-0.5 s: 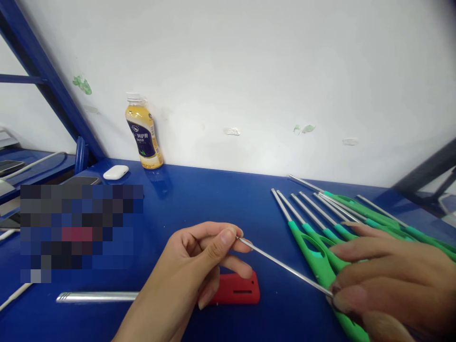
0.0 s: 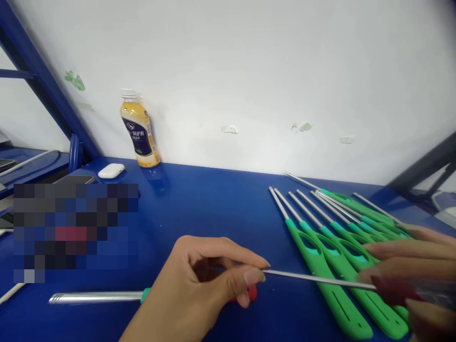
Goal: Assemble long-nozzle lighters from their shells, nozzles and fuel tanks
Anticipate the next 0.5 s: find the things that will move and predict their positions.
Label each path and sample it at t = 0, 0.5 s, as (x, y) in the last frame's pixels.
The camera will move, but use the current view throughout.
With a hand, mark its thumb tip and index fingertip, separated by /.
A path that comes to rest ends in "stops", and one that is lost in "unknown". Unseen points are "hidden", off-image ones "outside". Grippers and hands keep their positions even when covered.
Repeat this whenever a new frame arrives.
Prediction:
left hand: (270, 265)/(268, 275) (258, 279)/(279, 244)

